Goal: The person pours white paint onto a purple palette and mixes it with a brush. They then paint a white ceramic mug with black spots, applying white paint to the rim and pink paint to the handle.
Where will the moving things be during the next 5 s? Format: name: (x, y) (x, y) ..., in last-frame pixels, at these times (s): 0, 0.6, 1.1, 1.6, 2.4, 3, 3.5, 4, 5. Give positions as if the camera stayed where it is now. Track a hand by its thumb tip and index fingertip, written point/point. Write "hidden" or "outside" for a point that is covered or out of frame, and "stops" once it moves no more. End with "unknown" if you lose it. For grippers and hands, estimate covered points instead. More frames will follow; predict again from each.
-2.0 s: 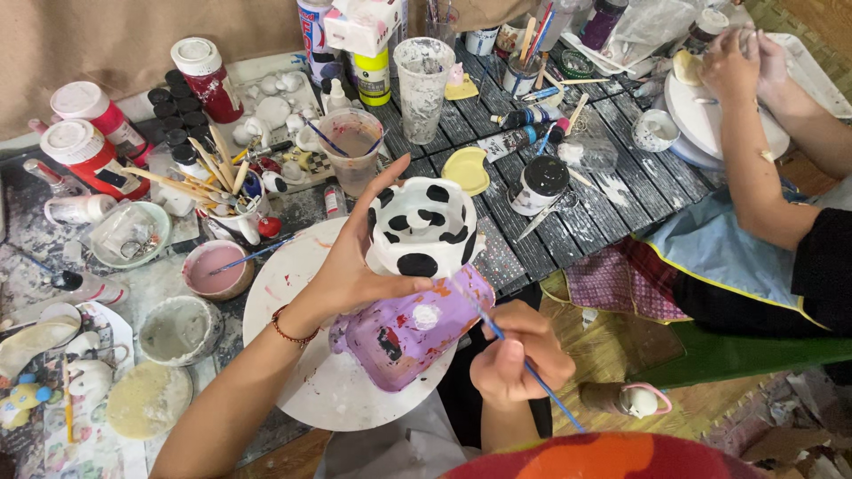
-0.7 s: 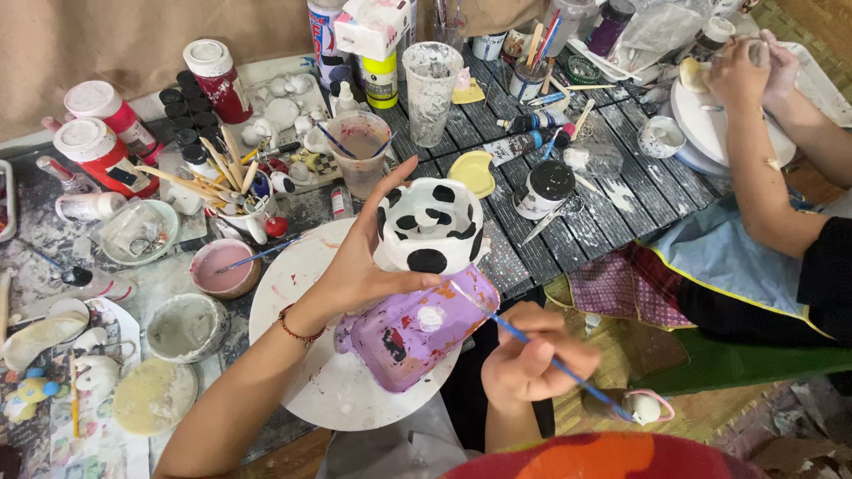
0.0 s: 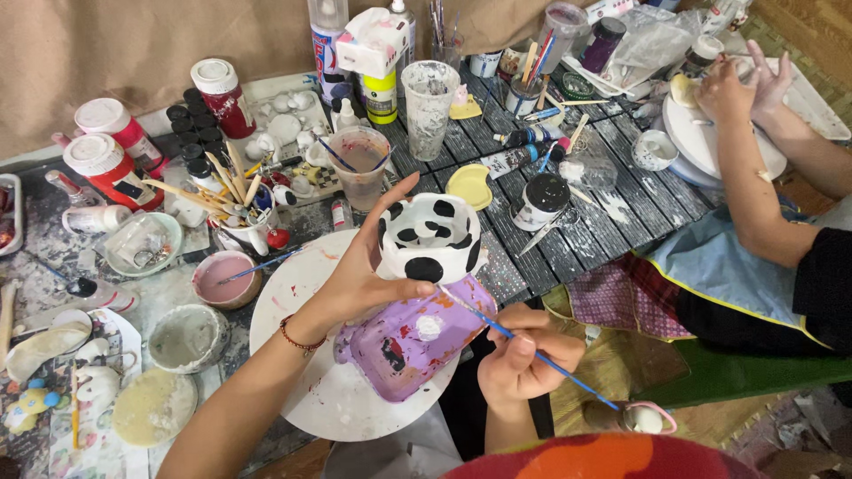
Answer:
white ceramic mug with black spots: (429, 239) (428, 238) (426, 239) (425, 241) (433, 239) (433, 239) (415, 224) (403, 210) (391, 206)
blue paintbrush with white tip: (530, 349) (547, 345) (531, 354) (542, 355) (537, 344) (543, 349) (554, 331) (543, 276) (514, 304)
left hand: (435, 295)/(415, 179) (431, 292)/(415, 178) (425, 291)/(413, 180) (418, 289)/(413, 182) (448, 303)/(408, 178) (450, 303)/(408, 178) (439, 281)/(386, 159) (427, 271)/(370, 147) (417, 267)/(346, 164)
right hand: (521, 346)/(536, 336) (551, 340)/(556, 336) (524, 354)/(543, 343) (545, 348)/(554, 346) (532, 344)/(549, 334) (533, 334)/(547, 334) (558, 323)/(560, 319) (547, 279)/(548, 278) (508, 303)/(512, 293)

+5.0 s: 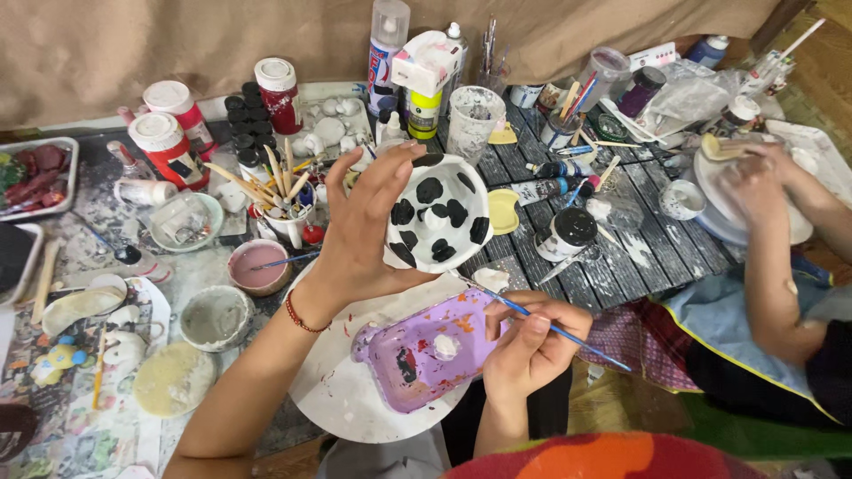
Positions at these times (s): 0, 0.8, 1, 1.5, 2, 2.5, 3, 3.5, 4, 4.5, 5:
white ceramic mug with black spots: (438, 213) (437, 220) (439, 216) (443, 217) (445, 220) (449, 221) (447, 221) (447, 223) (449, 223) (448, 225) (455, 231)
blue paintbrush with white tip: (542, 323) (530, 336) (522, 340) (535, 352) (554, 333) (566, 329) (544, 360) (535, 365) (546, 367) stops
left hand: (450, 275)/(407, 168) (451, 285)/(418, 180) (452, 282)/(415, 177) (455, 279)/(421, 179) (455, 273)/(435, 190) (454, 278)/(441, 193) (456, 270)/(438, 197) (460, 269)/(438, 200) (452, 256)/(444, 208) (440, 255)/(449, 250) (449, 294)/(460, 265)
right hand: (538, 321)/(540, 312) (523, 327)/(529, 320) (517, 333)/(530, 326) (524, 338)/(540, 332) (541, 322)/(553, 321) (567, 321)/(572, 323) (530, 342)/(548, 341) (518, 344)/(538, 343) (530, 346)/(544, 344) (531, 347)/(544, 343) (525, 341)/(538, 337)

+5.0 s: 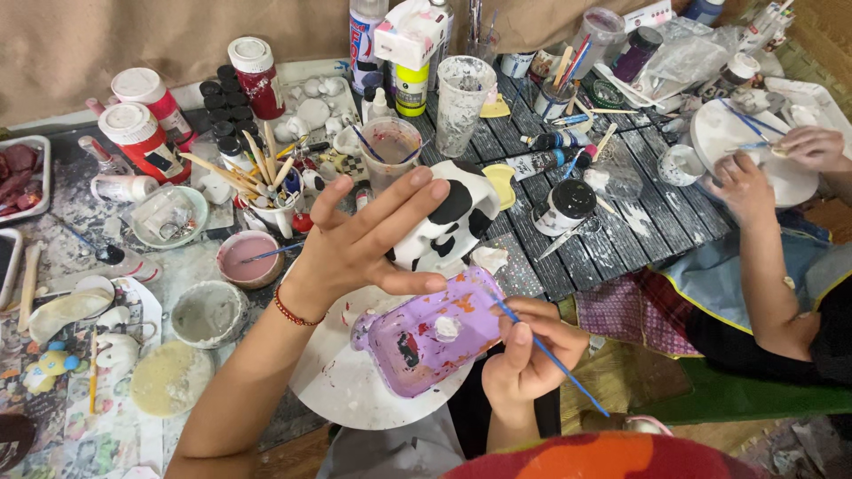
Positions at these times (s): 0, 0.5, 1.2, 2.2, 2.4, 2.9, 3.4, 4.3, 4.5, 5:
white ceramic mug with black spots: (445, 217) (446, 217) (437, 211) (431, 208) (431, 207) (430, 202) (419, 195) (431, 208) (433, 209) (437, 211)
blue paintbrush with white tip: (543, 347) (541, 344) (537, 355) (512, 375) (511, 365) (518, 364) (518, 298) (491, 301) (490, 300) (557, 298)
left hand: (443, 283)/(451, 253) (439, 279)/(451, 273) (450, 251)/(409, 227) (456, 256)/(394, 203) (455, 256)/(395, 200) (447, 260)/(385, 163) (438, 241)/(359, 109) (440, 255)/(374, 121) (443, 256)/(364, 119) (446, 262)/(364, 118)
right hand: (523, 326)/(537, 322) (517, 315)/(535, 312) (531, 348)/(550, 350) (499, 366)/(519, 358) (489, 338)/(493, 335) (515, 371)/(533, 358) (495, 297)/(496, 300) (475, 303)/(478, 307) (476, 304)/(477, 308) (536, 287)/(535, 287)

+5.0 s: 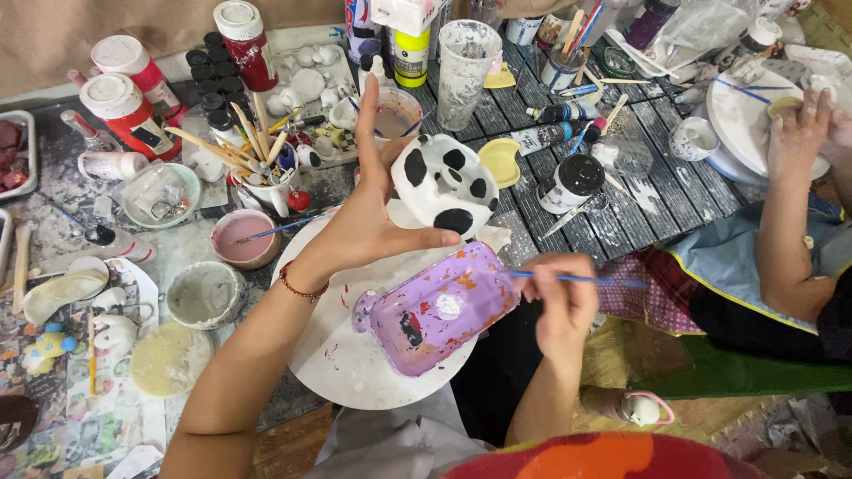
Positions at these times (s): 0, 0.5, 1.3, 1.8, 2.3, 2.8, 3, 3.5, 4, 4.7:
white ceramic mug with black spots: (445, 188) (464, 209) (466, 213) stops
blue paintbrush with white tip: (566, 278) (598, 317) (517, 310) (594, 338) (571, 356) (549, 333) (556, 343) (600, 341) (554, 341) (585, 360)
left hand: (453, 241)/(367, 87) (461, 250)/(408, 107) (478, 264)/(414, 114) stops
right hand: (544, 267)/(543, 266) (579, 331)/(588, 305) (477, 285)/(501, 307) (545, 295)/(579, 329) (517, 323)/(553, 348) (492, 302)/(533, 321) (501, 312)/(545, 334) (573, 349)/(590, 341) (481, 312)/(529, 333) (521, 328)/(569, 346)

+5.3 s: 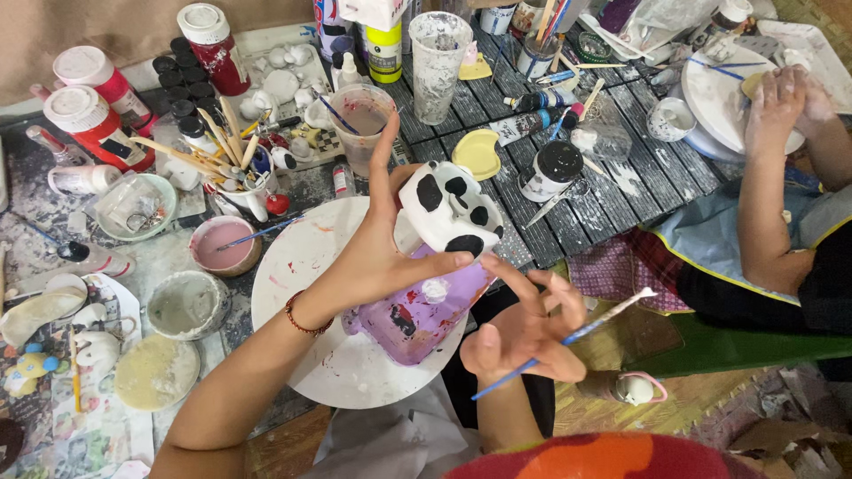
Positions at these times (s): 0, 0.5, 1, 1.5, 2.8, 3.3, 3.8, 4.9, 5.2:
blue paintbrush with white tip: (563, 343) (545, 329) (543, 325) (591, 340) (586, 320) (525, 286) (598, 315) (546, 332) (542, 343)
left hand: (466, 262)/(390, 118) (467, 261)/(391, 119) (467, 258)/(385, 115) (466, 256)/(382, 115) (469, 257)/(383, 114) (475, 266)/(387, 134) (469, 270)/(429, 179) (460, 267)/(452, 184) (458, 268)/(450, 183)
right hand: (493, 321)/(545, 333) (477, 299)/(520, 318) (477, 296)/(522, 315) (509, 291)/(568, 332) (509, 295)/(570, 310) (430, 263)/(507, 280) (610, 346)/(583, 305) (533, 325)/(548, 317) (531, 333)/(535, 325)

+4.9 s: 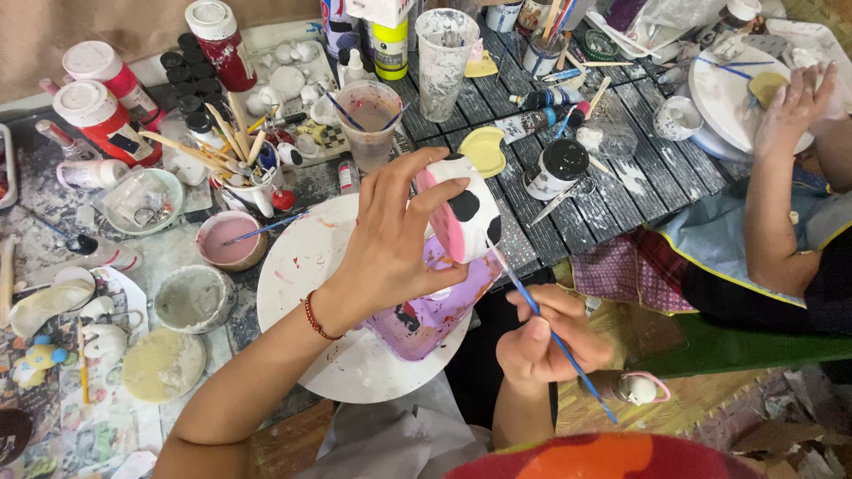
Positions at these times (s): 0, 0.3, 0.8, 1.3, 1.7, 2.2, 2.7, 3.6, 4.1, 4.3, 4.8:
blue paintbrush with white tip: (551, 331) (547, 342) (538, 342) (534, 343) (526, 336) (538, 339) (542, 339) (532, 338) (519, 331) (523, 341) (537, 339)
left hand: (466, 264)/(459, 181) (463, 265)/(457, 180) (464, 264)/(459, 184) (462, 263)/(460, 183) (465, 267)/(464, 188) (464, 266)/(463, 187) (467, 264)/(460, 186) (469, 265)/(454, 177) (467, 270)/(453, 180) (466, 270)/(449, 178) (467, 277)/(441, 154)
right hand: (539, 324)/(553, 316) (536, 332)/(541, 324) (522, 334)/(549, 327) (523, 335)/(538, 325) (513, 331)/(541, 326) (529, 336)/(556, 330) (533, 338)/(560, 334) (517, 334)/(544, 330) (508, 328)/(534, 324) (527, 345)/(549, 344) (548, 349)/(566, 342)

